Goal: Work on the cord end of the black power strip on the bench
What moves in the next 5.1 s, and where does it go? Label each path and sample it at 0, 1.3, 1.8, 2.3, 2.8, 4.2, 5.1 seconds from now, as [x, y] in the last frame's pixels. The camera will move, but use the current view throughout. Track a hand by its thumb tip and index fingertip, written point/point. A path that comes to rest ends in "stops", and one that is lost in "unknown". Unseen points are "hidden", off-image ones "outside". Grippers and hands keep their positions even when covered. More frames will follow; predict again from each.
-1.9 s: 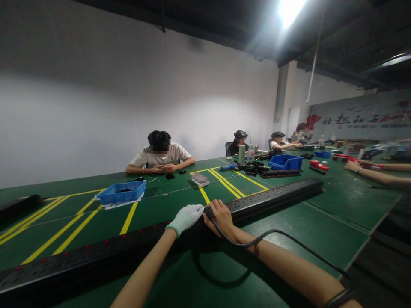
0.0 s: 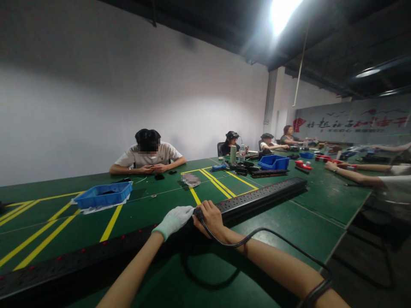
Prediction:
black power cord with plug: [245, 241] [244, 241] [247, 241] [245, 240] [245, 240] [245, 241] [232, 232]
right hand: [196, 216]/[198, 211] [195, 216]/[198, 212] [196, 215]/[199, 211] [196, 214]/[198, 211] [197, 215]/[196, 210] [200, 209]/[198, 204] [180, 215]/[180, 211]

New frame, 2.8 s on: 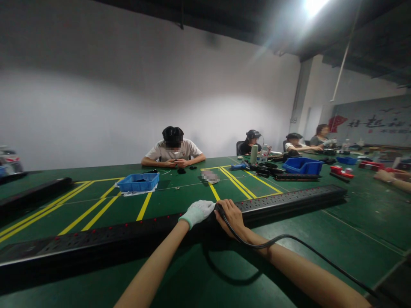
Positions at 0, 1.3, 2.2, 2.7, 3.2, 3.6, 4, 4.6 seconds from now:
black power cord with plug: [267, 244] [268, 245] [254, 234] [258, 237] [254, 233] [253, 232] stops
right hand: [217, 211]/[217, 206] [221, 205]/[219, 201] [202, 209]/[202, 205] [205, 210]/[205, 205] [204, 208]/[205, 205] [203, 207]/[205, 204] [205, 204]/[206, 204] [202, 206]/[204, 203]

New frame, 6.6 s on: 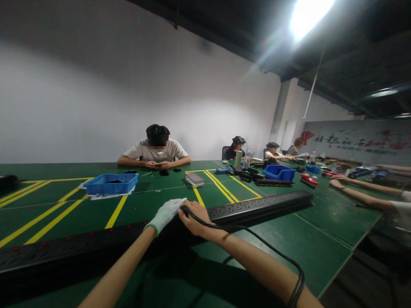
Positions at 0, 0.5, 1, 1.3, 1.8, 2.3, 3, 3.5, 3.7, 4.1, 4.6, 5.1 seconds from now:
black power cord with plug: [231, 226] [234, 219] [232, 236] [236, 234] [229, 232] [236, 221] [227, 239] [228, 236] [230, 232] [226, 239] [232, 227] [232, 224]
right hand: [180, 210]/[182, 208] [185, 203]/[188, 207] [182, 212]/[184, 208] [186, 210]/[187, 206] [180, 213]/[185, 208] [186, 202]/[189, 205] [181, 215]/[183, 211] [181, 213]/[184, 209] [181, 210]/[185, 207] [179, 216]/[181, 211] [183, 208]/[185, 207] [187, 203]/[188, 206]

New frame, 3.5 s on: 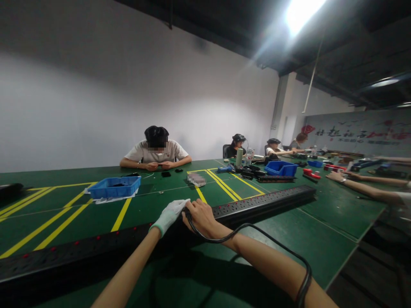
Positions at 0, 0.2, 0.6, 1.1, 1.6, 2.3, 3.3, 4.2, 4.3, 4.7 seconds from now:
black power cord with plug: [232, 234] [233, 230] [230, 238] [236, 226] [235, 222] [241, 222] [239, 244] stops
right hand: [184, 213]/[187, 209] [184, 210]/[188, 207] [183, 216]/[184, 211] [186, 208]/[188, 207] [189, 203]/[191, 206] [192, 206]/[194, 208] [192, 216]/[193, 212] stops

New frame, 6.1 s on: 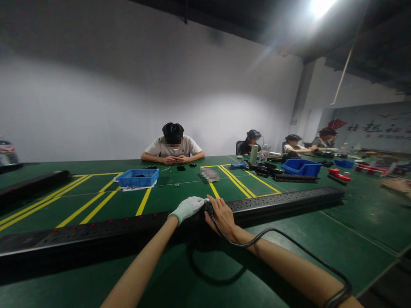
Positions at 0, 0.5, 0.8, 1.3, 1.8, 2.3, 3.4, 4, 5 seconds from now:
right hand: [208, 212]/[207, 197] [209, 213]/[206, 200] [208, 213]/[206, 204] stops

